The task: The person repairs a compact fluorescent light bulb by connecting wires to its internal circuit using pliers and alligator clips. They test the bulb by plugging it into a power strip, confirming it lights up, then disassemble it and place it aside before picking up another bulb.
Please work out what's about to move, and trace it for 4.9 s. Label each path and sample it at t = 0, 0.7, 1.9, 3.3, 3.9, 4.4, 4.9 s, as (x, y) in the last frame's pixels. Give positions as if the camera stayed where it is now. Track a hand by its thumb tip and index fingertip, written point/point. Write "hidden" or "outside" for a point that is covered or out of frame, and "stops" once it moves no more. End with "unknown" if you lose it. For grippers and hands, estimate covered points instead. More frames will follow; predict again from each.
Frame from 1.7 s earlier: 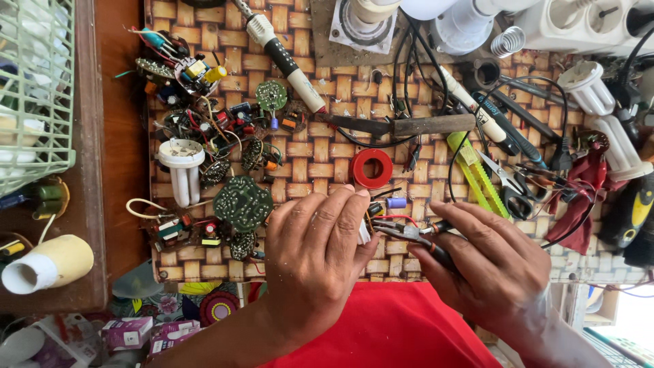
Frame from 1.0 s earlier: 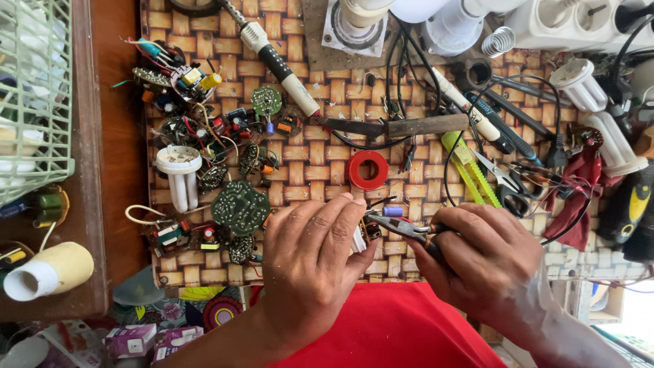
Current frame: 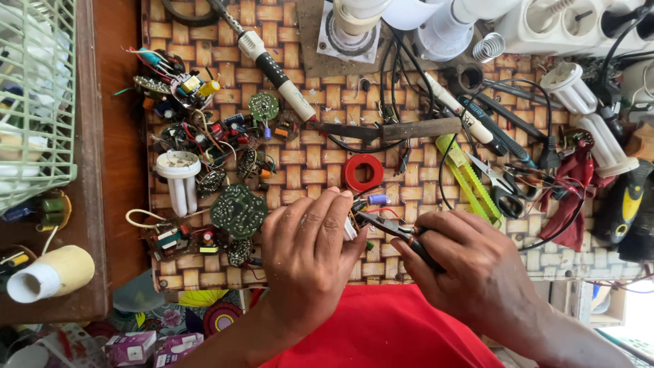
white spiral CFL bulb with exposed circuit board: (348, 223) (350, 226) (354, 226) (361, 231) (358, 229) (355, 228) (355, 221)
black-handled needle-nose pliers: (405, 234) (409, 231) (413, 228) (417, 236) (417, 242) (405, 233) (407, 235)
left hand: (367, 220)/(347, 196) (372, 224)/(349, 197) (372, 224)/(353, 201) (384, 231)/(362, 204) (375, 228)/(361, 201) (380, 227)/(360, 202) (376, 220)/(353, 196)
right hand: (393, 247)/(422, 252) (399, 242)/(425, 247) (404, 240)/(427, 244) (409, 243)/(441, 257) (411, 251)/(439, 260) (397, 244)/(427, 251) (400, 245)/(428, 250)

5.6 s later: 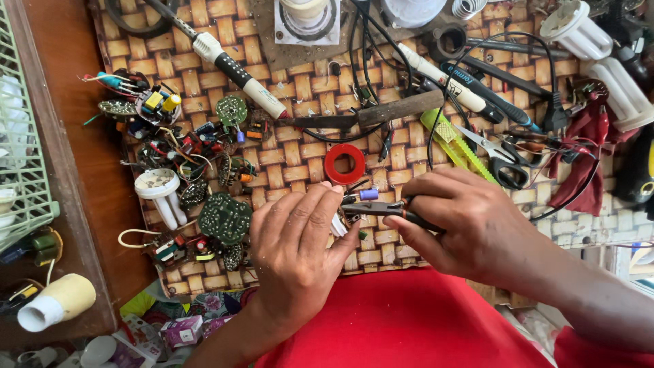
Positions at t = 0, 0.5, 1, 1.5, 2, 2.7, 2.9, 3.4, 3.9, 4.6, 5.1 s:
white spiral CFL bulb with exposed circuit board: (338, 220) (338, 220) (339, 222) (339, 223) (335, 219) (334, 220) (333, 218) (332, 218) (328, 210) (320, 223) (319, 218)
black-handled needle-nose pliers: (399, 210) (397, 214) (397, 212) (397, 214) (396, 218) (397, 215) (396, 217) (392, 209) (390, 215) (409, 224) (402, 230)
left hand: (360, 213)/(338, 192) (357, 214)/(338, 193) (359, 215)/(339, 193) (363, 216)/(340, 195) (359, 214)/(335, 192) (360, 214)/(334, 193) (356, 211)/(332, 190) (354, 211)/(332, 190) (353, 206)/(327, 184) (356, 220)/(324, 189) (350, 211)/(313, 190)
right hand: (389, 223)/(421, 224) (386, 231)/(424, 235) (390, 229)/(420, 228) (387, 226)/(418, 227) (387, 233)/(421, 238) (388, 227)/(421, 233) (388, 229)/(421, 235) (382, 222)/(415, 225) (380, 227)/(409, 234) (401, 236)/(418, 229) (395, 243)/(412, 235)

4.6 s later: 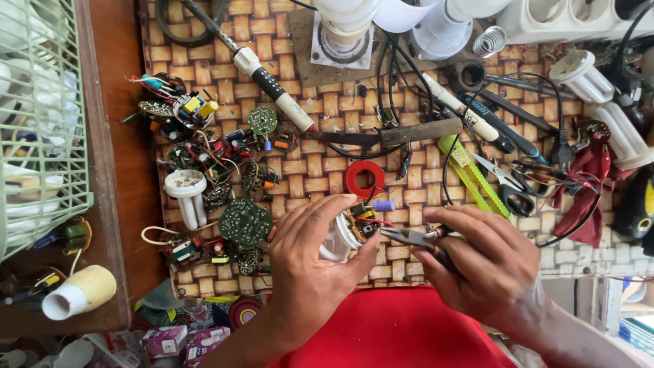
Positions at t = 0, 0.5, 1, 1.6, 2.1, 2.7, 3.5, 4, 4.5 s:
black-handled needle-nose pliers: (427, 240) (420, 246) (415, 245) (413, 240) (410, 235) (413, 227) (413, 227) (413, 230) (416, 232)
left hand: (378, 233)/(352, 201) (376, 223)/(344, 200) (371, 227)/(350, 203) (367, 217)/(345, 196) (368, 223)/(351, 198) (370, 218)/(355, 198) (372, 220)/(355, 199) (372, 224)/(356, 200) (376, 226)/(358, 201)
right hand: (420, 251)/(436, 246) (413, 258)/(429, 252) (406, 255)/(432, 260) (402, 248)/(430, 256) (405, 246)/(430, 242) (410, 242)/(428, 239) (410, 241)/(432, 238) (410, 245)/(428, 237) (412, 244)/(441, 246)

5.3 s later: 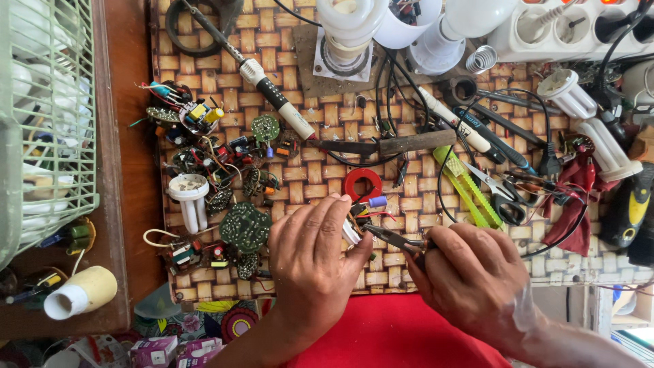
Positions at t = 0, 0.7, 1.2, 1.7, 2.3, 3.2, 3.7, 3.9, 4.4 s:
black-handled needle-nose pliers: (412, 246) (410, 237) (411, 232) (410, 235) (411, 233) (404, 246) (409, 232) (411, 237) (408, 243)
right hand: (403, 257)/(431, 258) (403, 247)/(435, 251) (404, 242)/(426, 244) (405, 246)/(434, 249) (404, 243)/(430, 247) (395, 252)/(427, 259) (403, 243)/(433, 249) (400, 249)/(429, 256) (399, 255)/(412, 260)

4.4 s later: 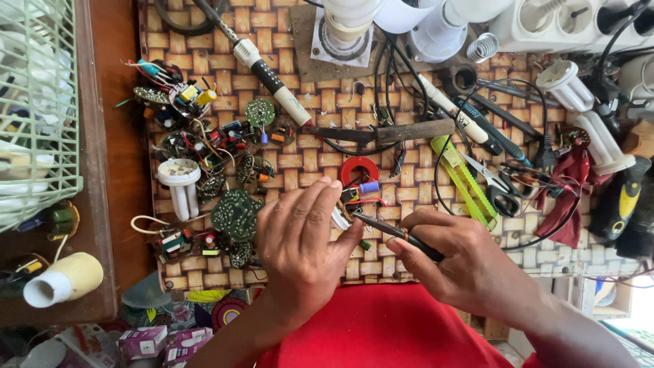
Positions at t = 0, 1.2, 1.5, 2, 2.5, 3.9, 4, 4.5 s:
white spiral CFL bulb with exposed circuit board: (340, 214) (337, 219) (337, 219) (341, 217) (350, 223) (490, 205) (484, 205) (428, 160)
black-handled needle-nose pliers: (403, 234) (401, 229) (401, 228) (401, 228) (402, 233) (441, 213) stops
red alligator clip with test lead: (543, 192) (543, 192) (543, 192) (543, 192) (543, 192) (601, 190) (613, 189) (524, 104)
left hand: (362, 212)/(337, 189) (359, 209)/(338, 186) (363, 210)/(339, 186) (361, 215)/(343, 187) (373, 227)/(354, 196) (524, 217)/(518, 171) (516, 215)/(509, 168) (456, 156)/(441, 109)
right hand: (393, 247)/(406, 251) (391, 239)/(411, 239) (392, 236)/(420, 246) (396, 238)/(426, 245) (401, 246)/(423, 257) (611, 214)/(641, 191) (638, 216)/outside (562, 128)/(577, 94)

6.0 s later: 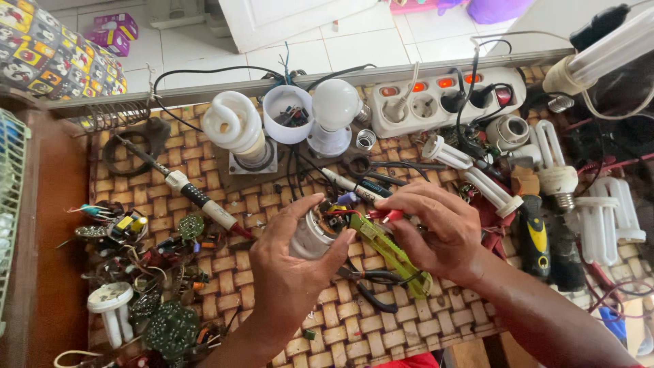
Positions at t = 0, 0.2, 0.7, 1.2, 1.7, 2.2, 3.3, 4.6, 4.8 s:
right hand: (396, 223)/(382, 202) (390, 223)/(381, 205) (388, 214)/(382, 209) (385, 213)/(382, 207) (386, 214)/(384, 205) (387, 216)/(387, 206) (385, 212)/(385, 208) stops

